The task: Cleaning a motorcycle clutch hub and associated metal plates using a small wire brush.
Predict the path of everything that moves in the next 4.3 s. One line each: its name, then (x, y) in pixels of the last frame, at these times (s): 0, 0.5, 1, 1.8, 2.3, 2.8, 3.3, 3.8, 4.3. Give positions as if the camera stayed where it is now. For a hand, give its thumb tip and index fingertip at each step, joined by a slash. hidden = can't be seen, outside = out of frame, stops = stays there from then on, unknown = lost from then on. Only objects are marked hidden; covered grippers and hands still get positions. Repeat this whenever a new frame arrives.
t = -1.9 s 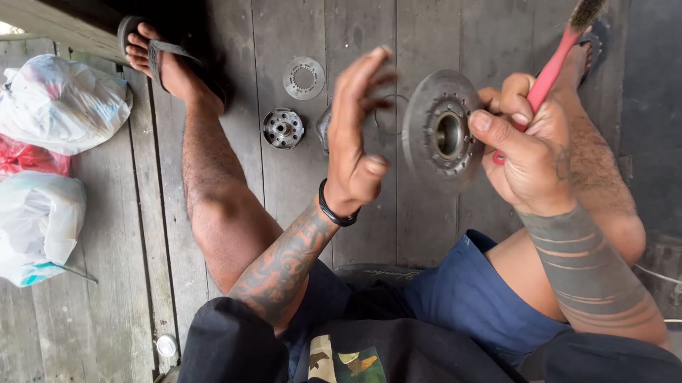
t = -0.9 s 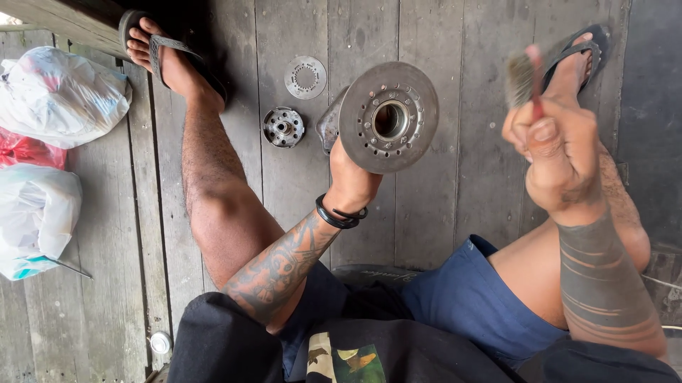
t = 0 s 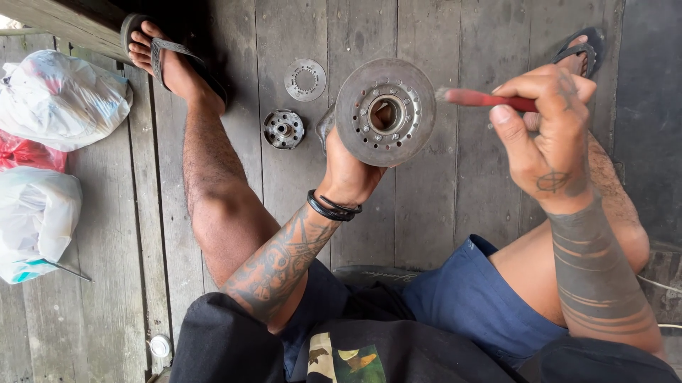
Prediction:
round metal clutch hub disc: (385, 113) (384, 112) (381, 111) (376, 112) (371, 114) stops
red-handled wire brush: (494, 101) (472, 111) (471, 106) (470, 108) (457, 119) (443, 127) (438, 128) (424, 146) (416, 150)
left hand: (367, 113)/(385, 108) (368, 114)/(385, 108) (366, 113)/(382, 107) (364, 116)/(379, 108) (363, 117)/(376, 110) (363, 118)/(375, 110) stops
right hand: (494, 107)/(496, 96) (479, 114)/(476, 114) (477, 113)/(471, 111) (478, 114)/(475, 118) (468, 117)/(467, 120) (457, 121)/(456, 122) (456, 121)/(455, 124) (447, 129)/(446, 135) (438, 134)/(437, 137)

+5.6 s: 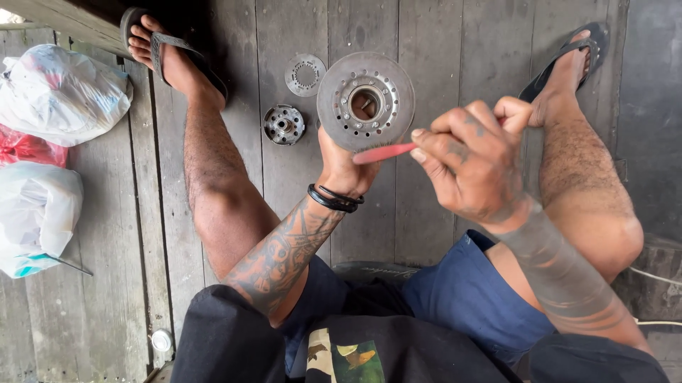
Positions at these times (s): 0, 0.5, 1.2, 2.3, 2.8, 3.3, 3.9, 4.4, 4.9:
round metal clutch hub disc: (365, 102) (366, 105) (379, 112) (390, 130) (408, 140) (397, 155) (377, 152) (394, 147) (390, 140)
red-handled wire brush: (399, 150) (403, 147) (461, 103) (436, 129) (407, 161) (469, 98) (453, 103) (405, 155) (438, 106)
left hand: (359, 108)/(368, 98) (360, 111)/(367, 101) (374, 125)/(379, 110) (391, 141)/(392, 117) (400, 140)/(412, 119) (399, 144)/(411, 121) (366, 125)/(389, 108) (377, 123)/(401, 112) (363, 114)/(393, 122)
right hand: (422, 131)/(423, 134) (420, 137)/(417, 138) (470, 106)/(470, 120) (456, 124)/(455, 125) (439, 142)/(435, 140) (470, 106)/(468, 110) (458, 108)/(463, 115) (432, 136)/(436, 138) (440, 113)/(448, 114)

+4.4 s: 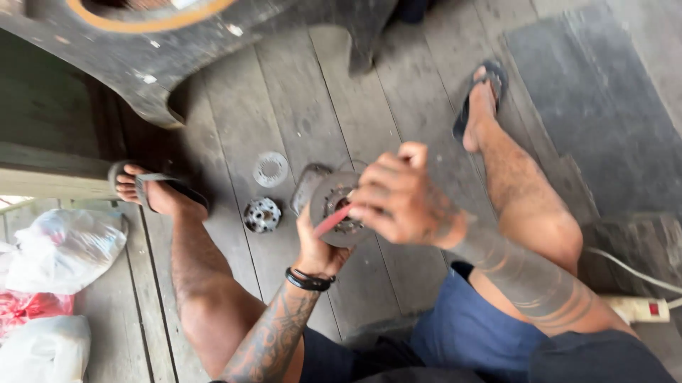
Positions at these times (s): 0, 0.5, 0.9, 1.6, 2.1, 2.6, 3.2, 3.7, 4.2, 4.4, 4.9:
round metal clutch hub disc: (346, 209) (344, 204) (342, 206) (350, 208) (348, 207) (344, 204) (338, 198) (328, 195) stops
red-handled wire brush: (339, 216) (351, 173) (332, 229) (356, 182) (342, 224) (377, 160) (373, 162) (339, 221) (351, 179) (356, 175) (339, 227)
left hand: (325, 195)/(344, 180) (315, 190)/(342, 188) (314, 192)/(339, 193) (324, 194)/(347, 196) (325, 191)/(349, 196) (316, 183)/(344, 189) (310, 178)/(336, 188) (303, 181)/(329, 185) (307, 178)/(332, 185) (306, 178)/(331, 186) (301, 182)/(329, 189)
right hand: (352, 196)/(360, 196) (353, 178)/(363, 176) (341, 206)/(350, 207) (367, 178)/(372, 177) (354, 206)/(361, 206) (376, 168)/(386, 170) (373, 167)/(382, 166) (349, 198)/(360, 198) (356, 180)/(367, 180) (365, 173)/(372, 171) (353, 205)/(359, 204)

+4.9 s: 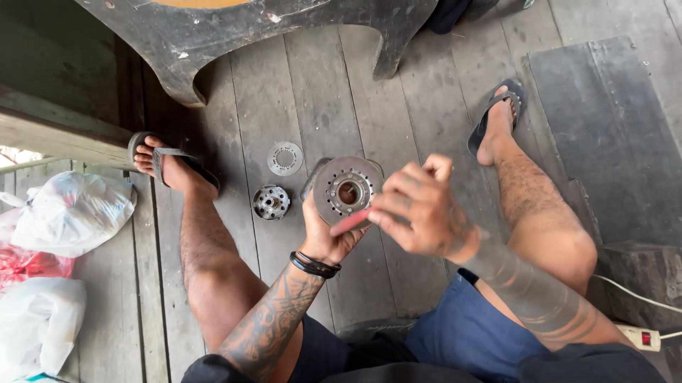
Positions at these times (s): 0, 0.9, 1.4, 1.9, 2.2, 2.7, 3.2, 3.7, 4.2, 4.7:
round metal clutch hub disc: (348, 193) (349, 195) (350, 196) (361, 200) stops
red-handled wire brush: (358, 218) (380, 176) (372, 183) (363, 199) (373, 182) (388, 161) (358, 213) (396, 157) (362, 203) (380, 172)
left hand: (323, 173)/(348, 184) (325, 173)/(351, 181) (327, 172)/(352, 181) (335, 182)/(358, 186) (340, 184)/(358, 189) (341, 186)/(356, 194) (334, 186)/(355, 192) (338, 183)/(358, 186) (339, 183)/(359, 190) (342, 182)/(363, 190)
right hand: (375, 198)/(380, 198) (384, 178)/(395, 177) (386, 176)/(393, 178) (377, 193)/(383, 193) (383, 181)/(388, 180) (396, 164)/(402, 164) (374, 194)/(381, 196) (395, 164)/(404, 167) (376, 186)/(385, 189) (386, 174)/(394, 176)

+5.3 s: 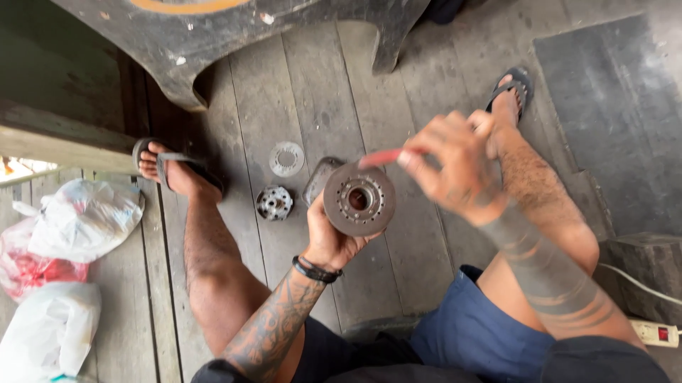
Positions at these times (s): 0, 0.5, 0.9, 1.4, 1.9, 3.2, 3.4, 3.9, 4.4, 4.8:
round metal clutch hub disc: (359, 199) (355, 199) (355, 201) (355, 202) (358, 199) (350, 197) (344, 198) (348, 187) (345, 185) (332, 178)
red-handled wire brush: (389, 155) (357, 205) (384, 164) (355, 218) (392, 153) (390, 157) (353, 222) (396, 153) (366, 194) (401, 148)
left hand: (335, 176)/(361, 184) (330, 182)/(355, 188) (331, 187)/(352, 193) (333, 184)/(355, 191) (332, 179)/(356, 188) (328, 179)/(348, 185) (321, 182)/(344, 187) (320, 186)/(333, 183) (317, 189)/(325, 188) (306, 195)/(306, 187)
right hand: (390, 165)/(399, 167) (372, 189)/(381, 191) (392, 168)/(400, 170) (371, 200)/(380, 203) (399, 159)/(406, 160) (397, 164)/(404, 165) (370, 201)/(378, 204) (397, 163)/(406, 166) (381, 181)/(390, 185) (400, 161)/(408, 163)

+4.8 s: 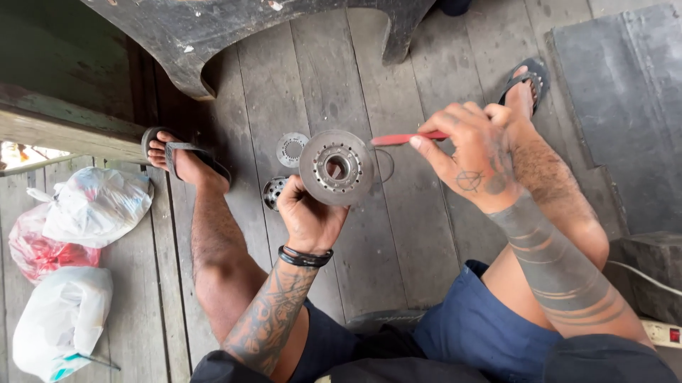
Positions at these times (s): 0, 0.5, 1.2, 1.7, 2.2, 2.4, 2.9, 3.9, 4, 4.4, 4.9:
round metal clutch hub disc: (337, 168) (348, 177) (369, 185) (374, 191) (376, 188) (376, 185) (368, 182) (366, 187) (362, 187) (352, 188) (356, 184)
red-handled wire brush: (407, 138) (360, 207) (388, 150) (361, 191) (369, 184) (398, 143) (368, 196) (387, 172) (410, 145) (372, 196) (399, 151)
left hand: (309, 185)/(310, 177) (320, 183)/(324, 182) (341, 178)/(365, 169) (356, 182)/(380, 166) (353, 182)/(373, 175) (347, 177)/(372, 164) (341, 181)/(364, 173) (335, 185)/(355, 178) (334, 185)/(353, 178) (326, 182)/(350, 171) (328, 179)/(350, 171)
right hand: (406, 152)/(414, 153) (375, 186)/(383, 188) (394, 155)/(403, 154) (374, 173)/(380, 176) (379, 180)/(383, 175) (396, 156)/(402, 156) (382, 182)/(387, 180) (399, 168)/(408, 170) (407, 155)/(417, 159) (387, 187)/(395, 187) (400, 157)/(409, 159)

